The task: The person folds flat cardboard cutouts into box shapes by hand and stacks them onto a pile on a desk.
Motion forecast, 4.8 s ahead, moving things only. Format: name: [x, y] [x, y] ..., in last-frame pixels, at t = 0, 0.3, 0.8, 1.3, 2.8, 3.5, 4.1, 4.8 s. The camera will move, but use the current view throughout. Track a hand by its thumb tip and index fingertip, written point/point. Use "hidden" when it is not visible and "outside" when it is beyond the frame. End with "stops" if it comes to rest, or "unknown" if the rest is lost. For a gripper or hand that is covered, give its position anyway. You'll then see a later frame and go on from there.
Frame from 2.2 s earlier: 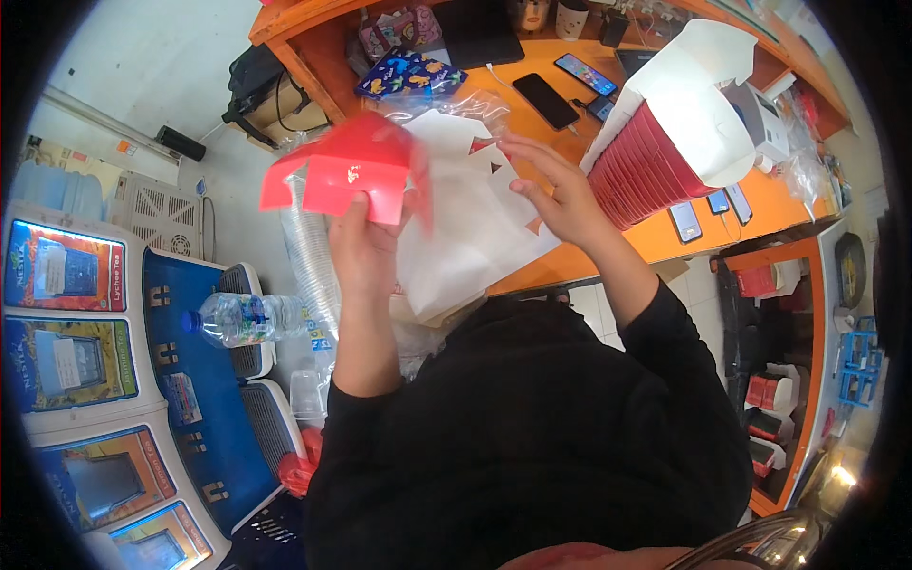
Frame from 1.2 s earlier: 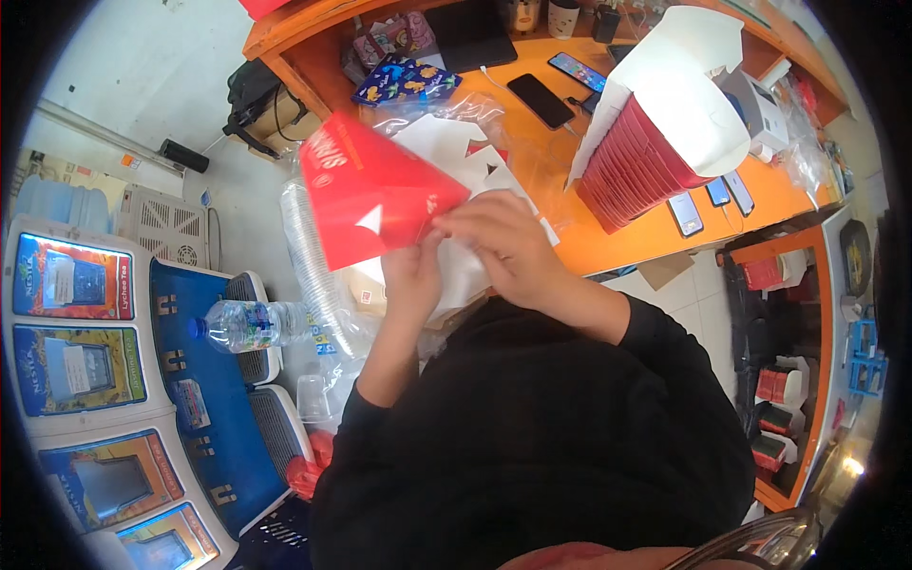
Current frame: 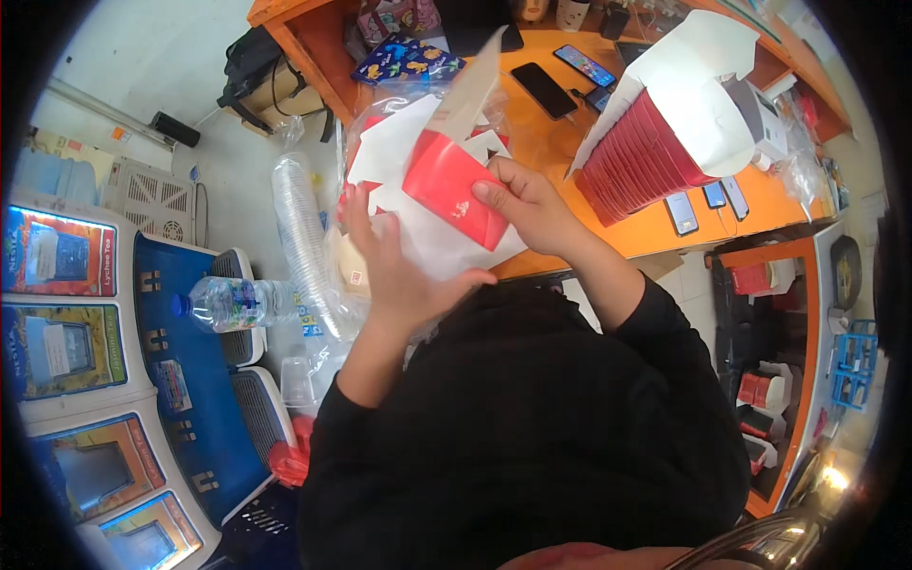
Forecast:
red and white cardboard box: [453, 178] [457, 197] [507, 209] [824, 146] [718, 101] [707, 108] stops
red and white cardboard box: [399, 150] [399, 150] [399, 150] [399, 150] [399, 150] [440, 180] [448, 168] [403, 175]
left hand: [482, 258]/[409, 201] [497, 252]/[421, 195] [483, 252]/[384, 206] [665, 192]/[689, 169] [673, 183]/[665, 165] [491, 179]/[478, 182] [431, 177]/[439, 168] [451, 208]/[469, 199]
right hand: [471, 199]/[470, 208] [475, 209]/[453, 206] [639, 266]/[607, 252] unknown

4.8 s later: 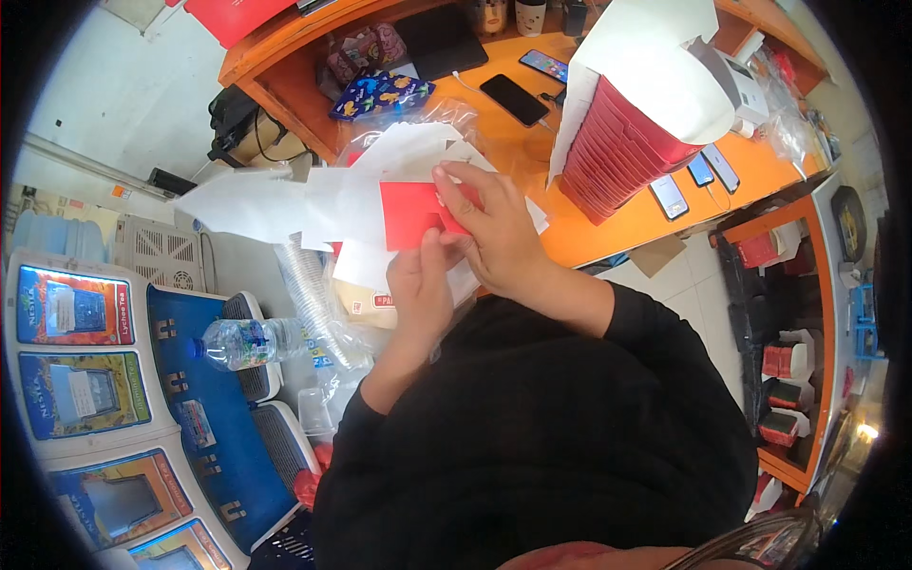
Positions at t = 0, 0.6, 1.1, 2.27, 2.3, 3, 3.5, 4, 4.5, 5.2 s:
red and white cardboard box: [370, 211] [433, 216] [430, 214] [431, 206] [432, 208] [434, 207] [425, 206] [409, 182] [399, 233] [399, 215]
left hand: [424, 233]/[442, 222] [441, 265]/[442, 260] [444, 259]/[447, 249] [441, 242]/[441, 238] [445, 245]/[445, 239] [434, 239]/[436, 240] [442, 237]/[441, 235] [443, 227]/[439, 222] [308, 192]/[339, 171] [363, 215]/[354, 198]
right hand: [441, 239]/[432, 182] [458, 227]/[457, 217] [453, 232]/[454, 230] [475, 211]/[471, 207] [473, 217]/[468, 213] [462, 230]/[458, 230] [458, 218]/[452, 199] [446, 210]/[459, 187] [483, 198]/[464, 157] [477, 177]/[485, 172]

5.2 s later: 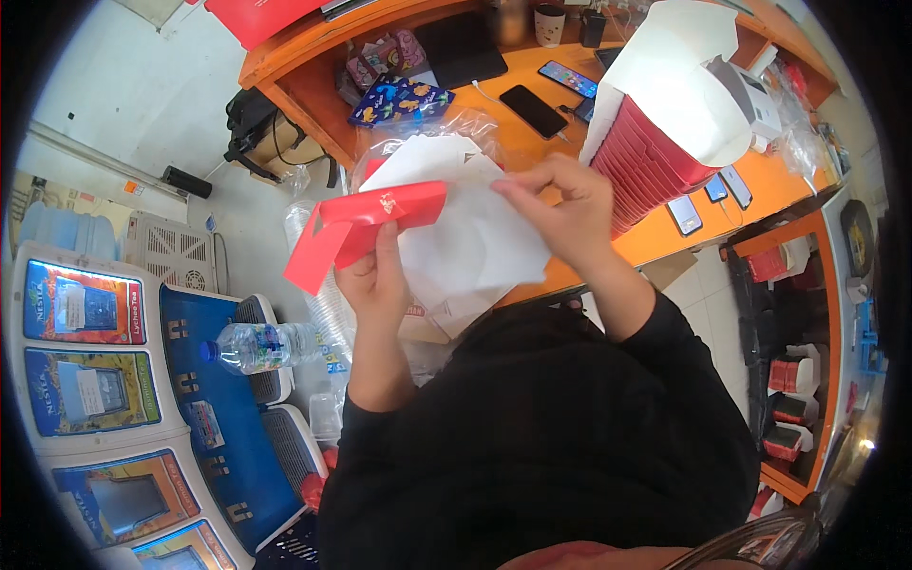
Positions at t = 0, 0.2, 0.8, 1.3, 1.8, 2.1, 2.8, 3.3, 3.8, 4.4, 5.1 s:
red and white cardboard box: [420, 228] [400, 232] [412, 191] [415, 235] [430, 248] [448, 262] [461, 274] [472, 239] [780, 175] [696, 71] [687, 73]
left hand: [384, 227]/[375, 210] [399, 227]/[385, 206] [440, 240]/[447, 221] [434, 258]/[432, 212] [456, 279]/[461, 235] [469, 297]/[476, 253] [495, 307]/[506, 257] [515, 302]/[435, 260] [540, 228]/[492, 178] [668, 166]/[665, 144] [663, 173]/[670, 169]
right hand: [501, 193]/[510, 188] [488, 224]/[480, 210] [484, 239]/[471, 218] [471, 238]/[471, 227] [484, 263]/[484, 253] [501, 283]/[502, 274] [510, 321]/[505, 310] [480, 285]/[466, 283] [868, 323]/[878, 256] [687, 102]/[692, 95] [663, 126]/[665, 122]

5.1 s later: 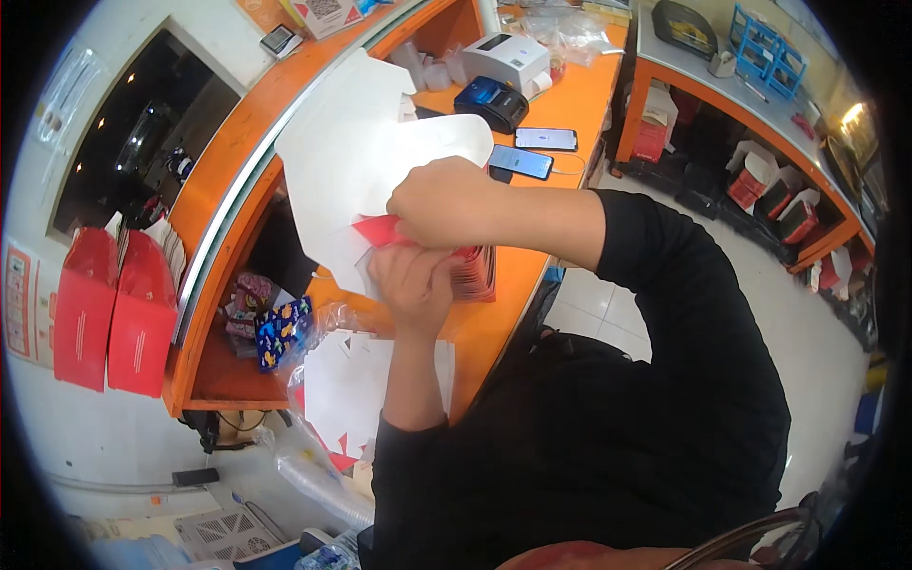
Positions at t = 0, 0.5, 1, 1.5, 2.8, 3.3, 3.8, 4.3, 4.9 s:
red and white cardboard box: [385, 171] [403, 180] [409, 199] stops
red and white cardboard box: [356, 388] [356, 388] [356, 388] [367, 393] [323, 445] [333, 425] [376, 441] [366, 446] [368, 452]
left hand: [448, 256]/[446, 252] [444, 255]/[432, 247] [382, 370]/[383, 369] [372, 387]/[388, 387] [348, 447]/[343, 428] [390, 445]/[393, 432] [431, 441]/[433, 430] [434, 443]/[430, 433] [427, 439]/[428, 431]
right hand: [410, 230]/[415, 217] [396, 276]/[428, 251] [441, 376]/[428, 361] [410, 377]/[400, 373] [395, 447]/[353, 432] [393, 399]/[356, 377] [417, 421]/[412, 421] [420, 429]/[417, 430] [418, 428]/[393, 410]

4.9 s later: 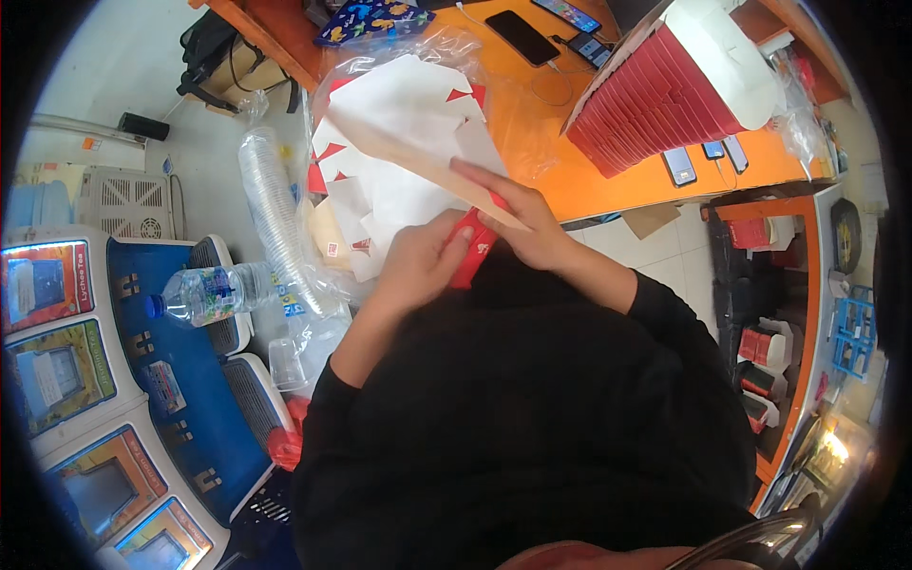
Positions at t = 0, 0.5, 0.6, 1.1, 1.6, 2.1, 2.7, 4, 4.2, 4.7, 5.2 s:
red and white cardboard box: [420, 185] [399, 129] [401, 122] [370, 134] [377, 157] [368, 158] [407, 143] [410, 170] [414, 183] [422, 156] [594, 158]
left hand: [467, 231]/[467, 223] [475, 208]/[462, 196] [477, 207]/[467, 179] [286, 123]/[309, 89] [365, 143]/[359, 127] [424, 169]/[409, 136] [405, 211]/[429, 188] [444, 232]/[453, 178] [455, 221]/[405, 160] [490, 222]/[389, 207] [533, 218]/[412, 196]
right hand: [474, 211]/[460, 169] [464, 194]/[490, 140] [464, 194]/[488, 131] [509, 131]/[498, 69] [498, 126]/[496, 107] [445, 174]/[438, 156] [446, 223]/[434, 188] [460, 248]/[464, 230] [459, 217]/[458, 206] [439, 222]/[425, 200] [717, 280]/[704, 249]

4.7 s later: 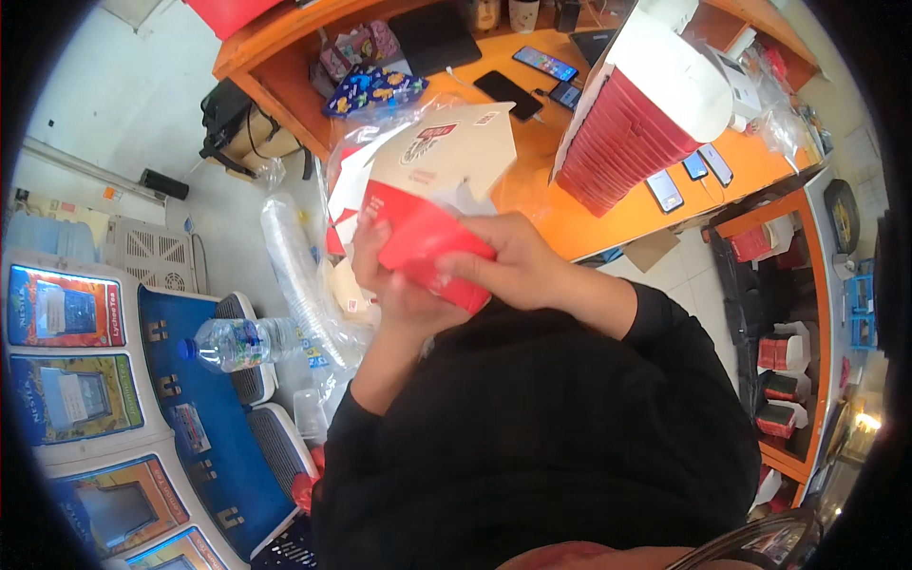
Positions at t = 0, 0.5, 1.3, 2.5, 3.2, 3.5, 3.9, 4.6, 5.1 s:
red and white cardboard box: [428, 214] [555, 200] [671, 48] [678, 79] stops
red and white cardboard box: hidden hidden [446, 160] [414, 199] [438, 200] [434, 201] [432, 211] [414, 213] [401, 177]
left hand: [490, 267]/[404, 255] [525, 258]/[421, 244] [662, 147]/[662, 132] [499, 185]/[461, 179] [417, 186]/[428, 190] [417, 209]/[432, 207] [421, 225]/[432, 220] [391, 216]/[396, 190] [441, 233]/[456, 219]
right hand: [446, 268]/[433, 251] [675, 278]/[660, 256] [675, 83]/[677, 70] [576, 267]/[573, 253] [501, 258]/[501, 225] [472, 250]/[452, 195] [472, 237]/[452, 211] [475, 292]/[449, 248] [486, 230]/[470, 181]

